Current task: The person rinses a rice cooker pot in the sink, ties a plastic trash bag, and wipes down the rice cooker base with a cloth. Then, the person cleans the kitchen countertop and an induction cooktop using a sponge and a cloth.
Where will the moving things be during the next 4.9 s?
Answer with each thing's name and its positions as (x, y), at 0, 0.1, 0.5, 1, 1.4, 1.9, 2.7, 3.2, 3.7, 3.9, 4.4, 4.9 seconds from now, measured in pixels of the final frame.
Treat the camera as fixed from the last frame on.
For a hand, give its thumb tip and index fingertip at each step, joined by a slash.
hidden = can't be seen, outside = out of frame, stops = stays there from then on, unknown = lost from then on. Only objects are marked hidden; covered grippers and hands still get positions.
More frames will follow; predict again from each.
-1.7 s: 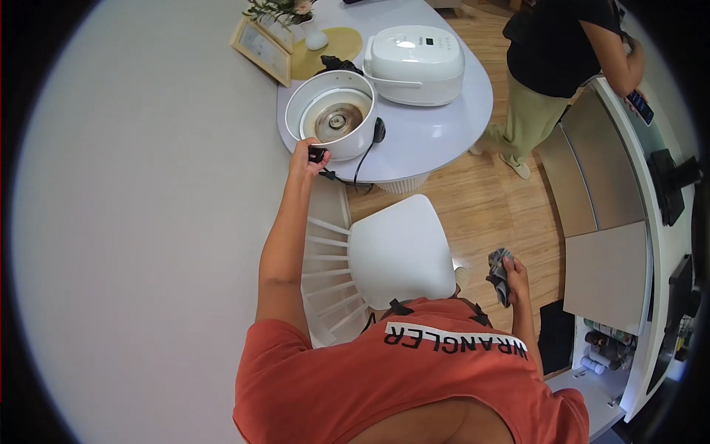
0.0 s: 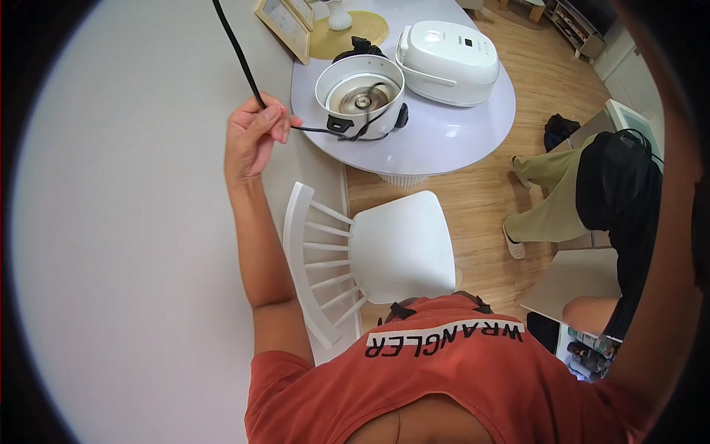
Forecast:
black power cord: hidden hidden hidden (328, 34) (418, 57) (452, 70) (466, 114) (490, 102) (511, 97) (513, 93) (503, 150) (336, 91)
gray cloth: hidden hidden hidden outside (556, 111) (595, 176) (577, 186) (600, 205) (617, 212) (613, 204) (607, 207) (393, 32)

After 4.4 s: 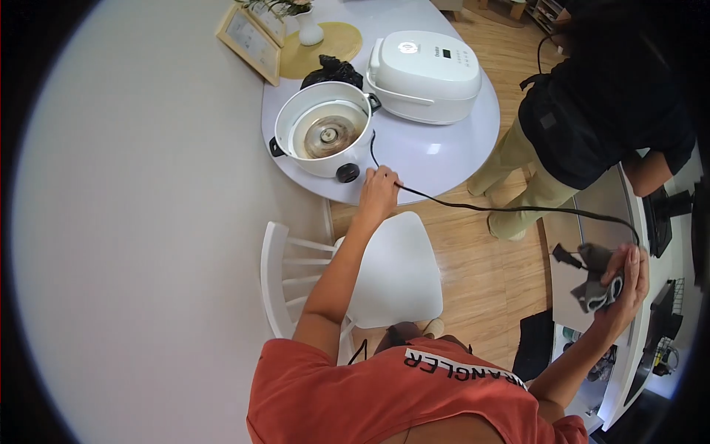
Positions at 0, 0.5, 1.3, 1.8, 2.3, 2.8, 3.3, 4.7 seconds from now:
black power cord: (488, 209) (295, 145) (316, 176) (367, 158) (371, 142) (371, 133) stops
gray cloth: (597, 280) (356, 70) (386, 99) (389, 172) (388, 163) (505, 287) (569, 372) (641, 367)
left hand: (396, 185)/(396, 181) (309, 208)/(311, 207) (288, 148)/(294, 150) (310, 168)/(314, 164) (329, 165)/(326, 162) (360, 200)/(352, 187) (554, 297)/(556, 286) (661, 327)/(665, 315)
right hand: (636, 249)/(622, 248) (329, 36)/(343, 34) (366, 82)/(367, 82) (385, 151)/(386, 145) (388, 134)/(391, 135) (525, 262)/(513, 266) (584, 374)/(580, 366) (638, 366)/(644, 360)

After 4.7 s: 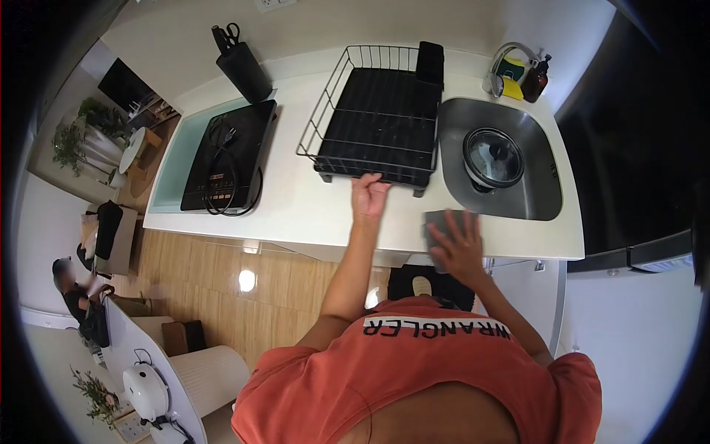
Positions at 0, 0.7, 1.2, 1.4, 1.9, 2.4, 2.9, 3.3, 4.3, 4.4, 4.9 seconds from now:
gray cloth: (446, 235) (401, 124) (330, 195) (305, 111) (461, 81) (475, 97) (489, 147) (433, 248) (154, 250) (142, 222) (193, 128)
black wire dish rack: (377, 120) (294, 142) (218, 220) (223, 223) (327, 159) (369, 146) (371, 138) (379, 122) stops
left hand: (379, 176)/(365, 153) (264, 240)/(255, 235) (225, 349)/(215, 344) (242, 350)/(232, 345) (312, 265)/(301, 247) (364, 219)/(357, 220) (373, 211)/(369, 199) (359, 245)/(360, 217) (141, 253)/(142, 239) (133, 244)/(134, 234) (149, 199)/(146, 192)
right hand: (435, 249)/(433, 227) (406, 130)/(394, 116) (347, 206)/(330, 205) (307, 118)/(298, 111) (458, 85)/(461, 77) (476, 103)/(477, 96) (499, 136)/(493, 133) (432, 261)/(429, 248) (163, 245)/(153, 246) (152, 220)/(142, 219) (185, 137)/(190, 126)

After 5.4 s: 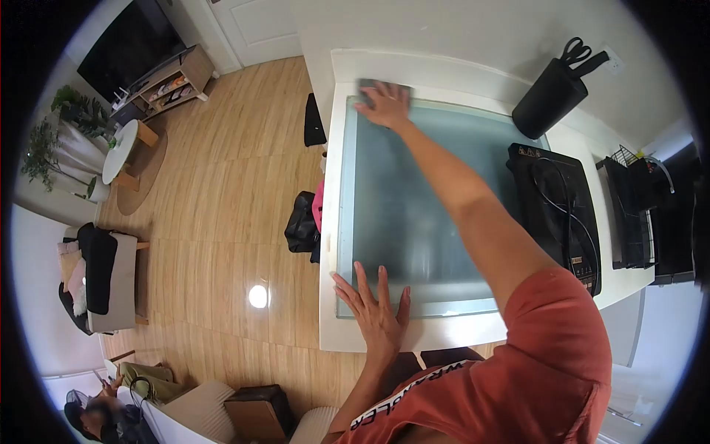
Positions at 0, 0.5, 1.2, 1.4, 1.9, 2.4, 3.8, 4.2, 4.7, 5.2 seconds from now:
gray cloth: (383, 97) (333, 292) (388, 286) (516, 328) (596, 264) (522, 240) (614, 290) (547, 181) (557, 126) (605, 242)
black induction cooktop: (558, 216) (558, 216) (558, 216) (558, 216) (556, 234) (474, 210) (539, 188) stops
black cylindrical knife holder: (549, 99) (549, 99) (549, 99) (549, 99) (549, 99) (549, 99) (555, 105) (549, 85) (584, 103) (625, 185)
left hand: (403, 288)/(385, 266) (375, 324)/(376, 312) (448, 283)/(453, 261) (515, 246)/(507, 225) (531, 228)/(513, 222) (407, 210)/(400, 208) (592, 109)/(565, 57) (590, 75)/(555, 26) (621, 100)/(601, 53) (647, 194)/(644, 143)
right hand: (355, 106)/(366, 87) (359, 321)/(336, 309) (403, 299)/(392, 277) (521, 335)/(517, 321) (592, 253)/(593, 240) (516, 224)/(521, 206) (611, 298)/(617, 288) (545, 201)/(541, 184) (552, 130)/(549, 120) (595, 241)/(602, 234)

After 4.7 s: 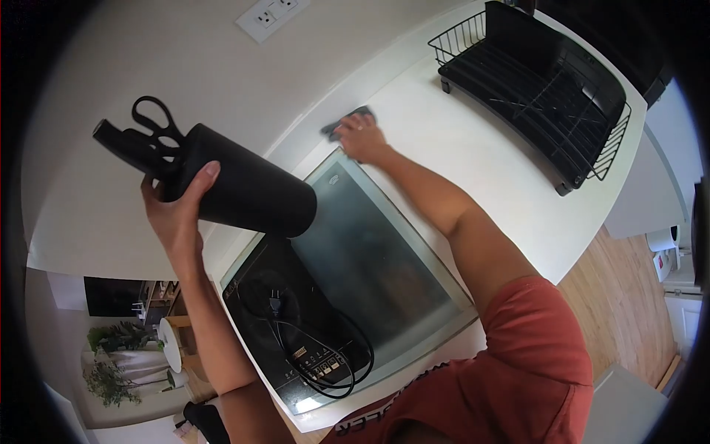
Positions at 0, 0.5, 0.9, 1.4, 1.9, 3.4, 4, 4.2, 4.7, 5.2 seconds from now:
gray cloth: (348, 124) (512, 190) (557, 259) (557, 260) (481, 257) (501, 174) (483, 248) (381, 187) (268, 211) (263, 213)
black cylindrical knife holder: (244, 185) (429, 129) (468, 122) (461, 122) (468, 119) (473, 155) (470, 121) (464, 125) stops
left hand: (212, 164)/(165, 161) (461, 117)/(363, 53) (508, 104)/(410, 47) (484, 144)/(419, 64) (512, 120)/(422, 82) (512, 173)/(454, 104) (514, 128)/(408, 85) (489, 204)/(405, 134) (305, 330)/(265, 305) (256, 385)/(233, 375)
right hand: (343, 140)/(338, 129) (491, 207)/(500, 183) (534, 275)/(550, 253) (532, 274)/(549, 252) (467, 281)/(467, 258) (500, 138)/(482, 142) (465, 265)/(478, 237) (377, 209)/(375, 188) (278, 212)/(266, 215) (271, 210)/(261, 218)

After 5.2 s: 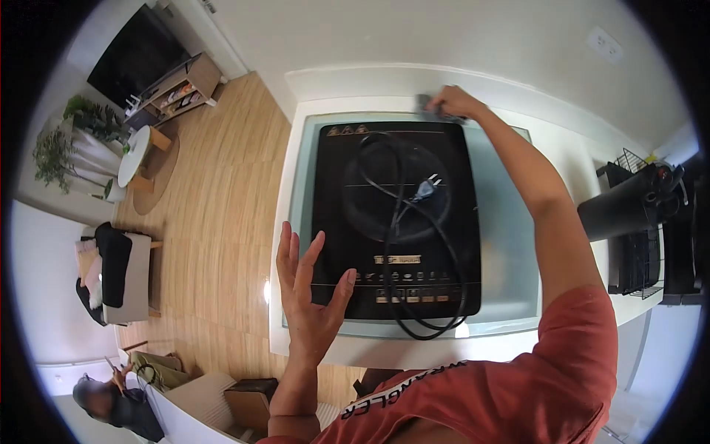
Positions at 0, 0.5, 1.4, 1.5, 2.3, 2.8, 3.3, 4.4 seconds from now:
gray cloth: (435, 107) (276, 220) (522, 319) (528, 302) (601, 328) (636, 309) (630, 320) (674, 295)
black induction cooktop: (396, 220) (396, 220) (415, 207) (417, 204) (445, 241) (483, 236) stops
left hand: (347, 272)/(324, 236) (233, 332)/(210, 311) (342, 230)/(338, 209) (343, 225)/(340, 204) (402, 305)/(381, 272) (644, 355)/(651, 348) (678, 304)/(680, 301) (680, 235)/(676, 228)
right hand: (446, 112)/(426, 107) (293, 213)/(277, 217) (511, 322)/(516, 304) (516, 305)/(524, 288) (592, 327)/(604, 319) (627, 312)/(637, 303) (617, 312)/(621, 300) (669, 195)/(671, 190)

